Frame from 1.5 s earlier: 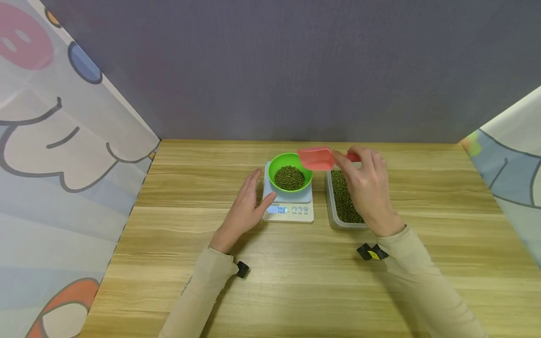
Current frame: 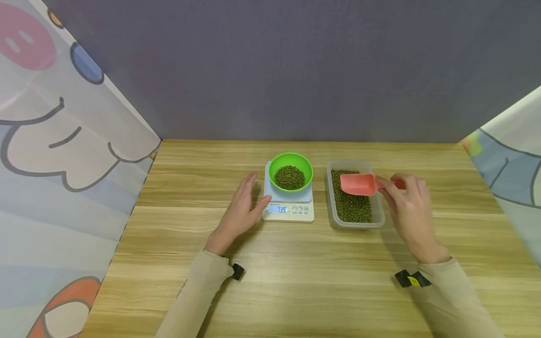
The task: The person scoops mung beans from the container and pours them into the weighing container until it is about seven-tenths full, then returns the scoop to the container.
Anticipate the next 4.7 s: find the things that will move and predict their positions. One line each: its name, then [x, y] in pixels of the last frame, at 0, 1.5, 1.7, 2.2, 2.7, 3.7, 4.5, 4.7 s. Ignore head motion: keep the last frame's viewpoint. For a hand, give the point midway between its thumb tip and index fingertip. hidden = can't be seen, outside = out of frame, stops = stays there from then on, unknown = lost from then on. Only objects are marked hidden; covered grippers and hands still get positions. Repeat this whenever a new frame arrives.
pink plastic scoop: [363, 184] [354, 183] [353, 183] [352, 185] [355, 188] [358, 187] [361, 176] [353, 171]
right hand: [382, 186] [367, 184] [367, 184] [368, 187] [372, 191] [377, 192] [380, 181] [372, 176]

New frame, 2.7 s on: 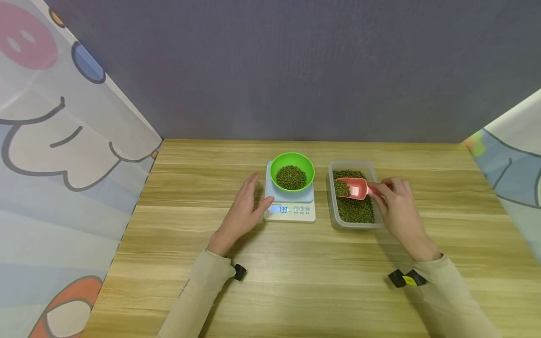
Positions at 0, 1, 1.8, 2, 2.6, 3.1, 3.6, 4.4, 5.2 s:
pink plastic scoop: [357, 189] [360, 187] [363, 177] [355, 172] [328, 162] [322, 159] [322, 160] [339, 169] [360, 180]
right hand: [374, 192] [379, 192] [383, 181] [374, 176] [346, 163] [341, 157] [346, 156] [359, 169] [379, 181]

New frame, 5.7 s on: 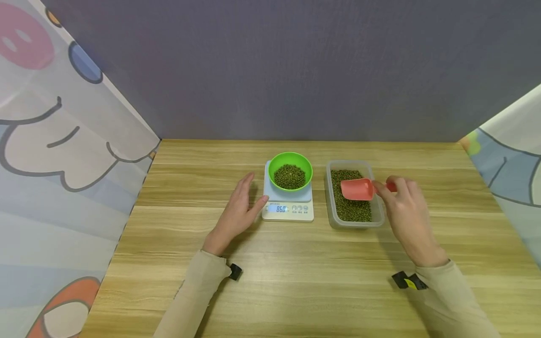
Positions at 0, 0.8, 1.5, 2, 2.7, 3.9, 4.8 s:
pink plastic scoop: [362, 189] [358, 194] [353, 196] [355, 196] [358, 196] [360, 193] [344, 175]
right hand: [384, 189] [377, 193] [371, 197] [374, 200] [378, 200] [382, 198] [363, 178]

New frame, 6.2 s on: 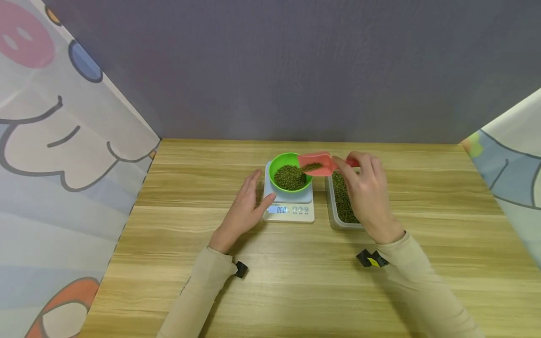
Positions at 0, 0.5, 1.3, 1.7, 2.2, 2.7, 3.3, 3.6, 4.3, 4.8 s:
pink plastic scoop: [321, 164] [326, 164] [349, 176] [357, 179] [361, 186] [364, 186] [354, 191] [351, 193] [354, 196] [356, 197]
right hand: [339, 164] [347, 165] [370, 179] [377, 184] [381, 188] [385, 186] [371, 190] [369, 192] [372, 196] [375, 198]

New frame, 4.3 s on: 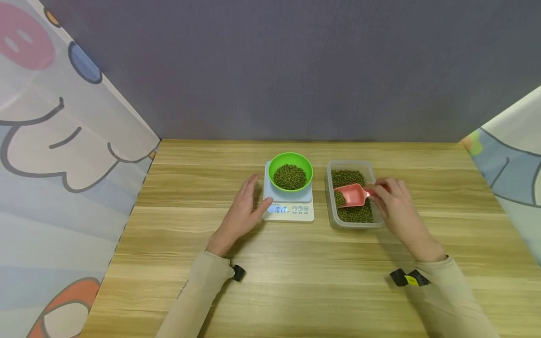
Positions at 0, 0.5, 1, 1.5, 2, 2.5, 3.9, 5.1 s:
pink plastic scoop: [353, 195] [355, 196] [357, 195] [359, 194] [361, 192] [360, 181] [319, 163] [335, 174]
right hand: [372, 195] [374, 197] [377, 197] [379, 198] [382, 196] [382, 185] [337, 162] [354, 176]

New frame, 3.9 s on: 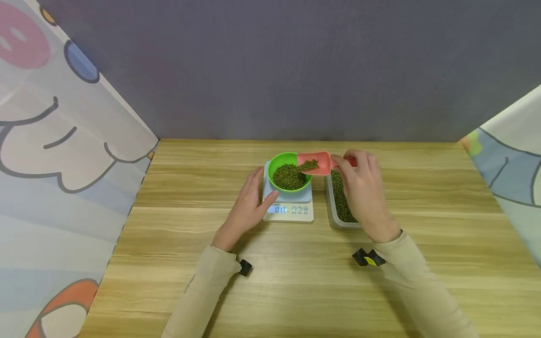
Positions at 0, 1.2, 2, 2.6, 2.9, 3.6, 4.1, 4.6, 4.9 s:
pink plastic scoop: [319, 163] [335, 175] [357, 184] [363, 190] [365, 195] [367, 206] [367, 206] [362, 207] [359, 208]
left hand: [269, 179] [262, 183] [257, 186] [255, 187] unknown
right hand: [337, 163] [354, 176] [379, 189] [384, 192] [391, 194] [387, 201] [387, 206] [380, 207] [378, 208]

